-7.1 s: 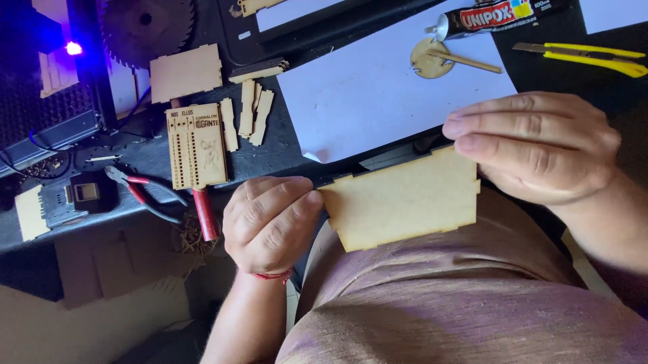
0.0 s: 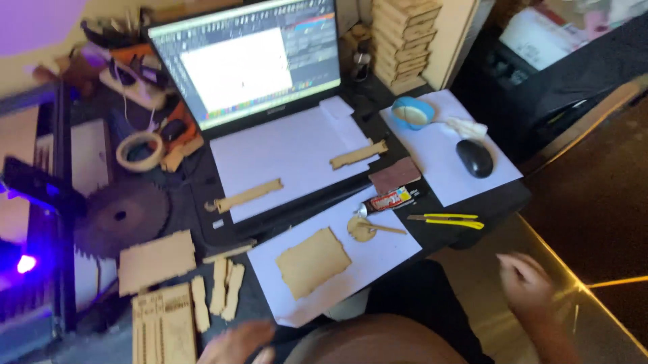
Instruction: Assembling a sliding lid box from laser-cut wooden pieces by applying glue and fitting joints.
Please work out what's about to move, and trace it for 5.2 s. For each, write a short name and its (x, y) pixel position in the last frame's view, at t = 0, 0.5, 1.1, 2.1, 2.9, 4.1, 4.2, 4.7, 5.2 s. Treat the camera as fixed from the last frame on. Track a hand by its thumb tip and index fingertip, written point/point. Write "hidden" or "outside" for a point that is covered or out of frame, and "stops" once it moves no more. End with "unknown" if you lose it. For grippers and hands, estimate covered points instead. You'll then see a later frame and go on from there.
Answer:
thin wooden glue stick: (385, 229) (377, 232) (364, 234) (370, 234) (387, 237) (421, 279) (423, 282) (421, 291) (425, 296)
left hand: (263, 346)/(268, 329) (307, 293)/(290, 269) (365, 247)/(344, 217) (360, 240)/(346, 219) (359, 242)/(344, 219) (198, 276)/(205, 279) (209, 281)/(199, 298) (223, 277)/(215, 273) (219, 254)/(221, 260)
right hand: (508, 266)/(499, 259) (404, 238)/(398, 228) (384, 225)/(380, 224) (384, 229)/(367, 226) (392, 229)/(376, 231) (416, 285)/(404, 279) (419, 289)/(407, 283) (419, 298)/(407, 293) (422, 300)/(410, 296)

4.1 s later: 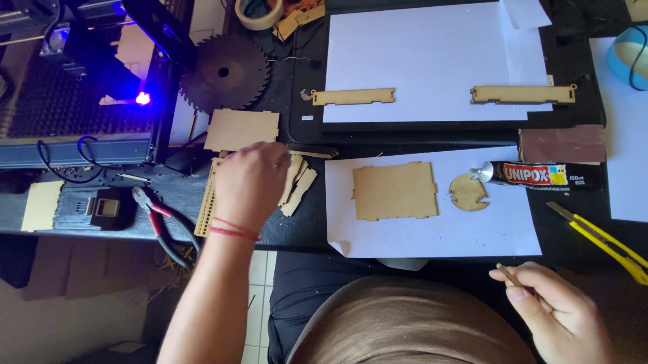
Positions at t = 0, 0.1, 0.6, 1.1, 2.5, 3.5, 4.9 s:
thin wooden glue stick: (511, 278) (512, 283) (505, 292) (509, 298) hidden (449, 329) (473, 331)
short notched wooden side piece: (291, 178) (291, 178) (291, 178) (295, 183) (409, 328) (420, 345) (424, 350)
left hand: (277, 160)/(282, 166) (286, 170)/(272, 182) (300, 172)/(294, 165) (303, 148)/(303, 155) (413, 349)/outside (420, 362)/outside outside
right hand: (512, 289)/(498, 273) (513, 294)/(499, 279) (505, 302)/(490, 288) (507, 306)/(494, 293) outside/(440, 337) (473, 328)/(462, 321) (495, 337)/(492, 331)

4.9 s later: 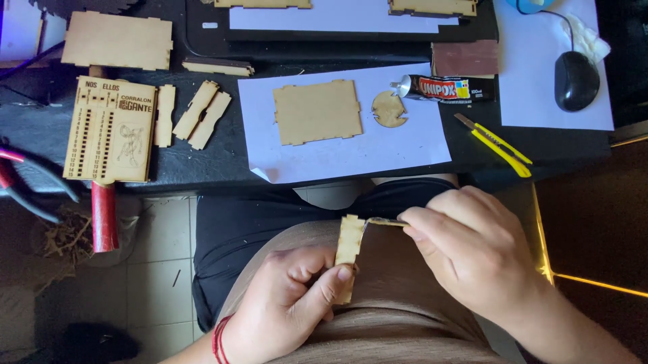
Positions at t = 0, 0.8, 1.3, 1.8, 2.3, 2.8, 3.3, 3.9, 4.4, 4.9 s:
thin wooden glue stick: (390, 222) (392, 233) (393, 235) (392, 234) (392, 243) (387, 262) stops
short notched wooden side piece: (347, 257) (354, 262) (353, 259) (355, 263) (358, 266) (358, 266) (361, 265) stops
left hand: (348, 268)/(331, 300) (356, 275)/(343, 306) (351, 276)/(330, 296) (356, 276)/(337, 302) (358, 277)/(348, 304) (361, 279)/(348, 309) (363, 279)/(355, 299) (361, 273)/(351, 295) (361, 277)/(349, 281) (360, 274)/(343, 296)
right hand: (409, 223)/(407, 218) (419, 225)/(408, 219) (415, 234)/(413, 230) (409, 238)/(417, 240) (405, 237)/(413, 238) (408, 254)/(406, 255) (403, 257)/(415, 259) (408, 257)/(427, 263) (413, 260)/(430, 269) (410, 259)/(432, 273)

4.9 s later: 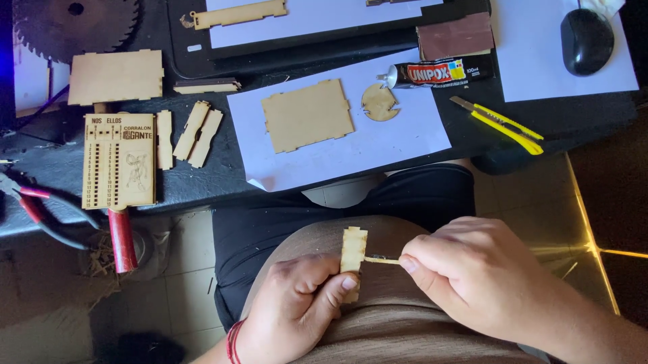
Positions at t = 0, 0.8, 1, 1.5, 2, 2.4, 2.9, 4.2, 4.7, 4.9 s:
thin wooden glue stick: (384, 260) (383, 262) (391, 219) (441, 136) (405, 85) (410, 100) (413, 101) (403, 116) (400, 111) (402, 107)
short notched wooden side piece: (351, 263) (352, 266) (353, 264) (276, 150) (358, 145) (387, 140) stops
left hand: (353, 277)/(339, 299) (355, 277)/(348, 304) (355, 275)/(346, 304) (273, 160)/(281, 168) (353, 154)/(348, 142) (377, 151)/(374, 134) (375, 146)/(371, 133) (371, 152)/(368, 143) stops
right hand: (404, 257)/(428, 269) (399, 260)/(410, 269) (413, 227)/(408, 229) (453, 140)/(447, 137) (418, 81)/(413, 85) (420, 100)/(418, 103) (420, 105)/(422, 107) (410, 121)/(405, 116) (405, 116)/(403, 112) (405, 111)/(402, 105)

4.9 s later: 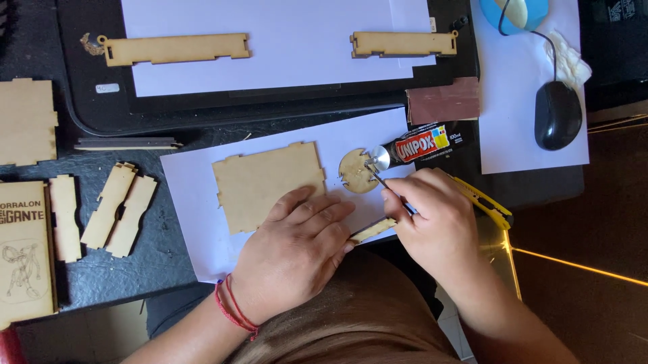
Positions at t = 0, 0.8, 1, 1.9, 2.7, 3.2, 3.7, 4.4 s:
thin wooden glue stick: (386, 185) (401, 226) (395, 229) (370, 234) (398, 222) (390, 185) (372, 179) (384, 185)
short notched wooden side piece: (370, 232) (320, 200) (330, 221) (337, 269) (336, 265) (299, 237) (350, 207) (344, 204)
left hand: (353, 246)/(346, 231) (311, 229)/(315, 242) (320, 249)/(324, 257) (326, 304)/(320, 311) (325, 298)/(322, 300) (305, 268)/(300, 262) (350, 226)/(331, 228) (345, 220)/(335, 226)
right hand: (389, 190)/(387, 183) (399, 228)/(408, 220) (394, 230)/(404, 227) (392, 231)/(398, 232) (420, 235)/(412, 218) (397, 196)/(392, 184) (385, 191)/(379, 185) (398, 191)/(384, 188)

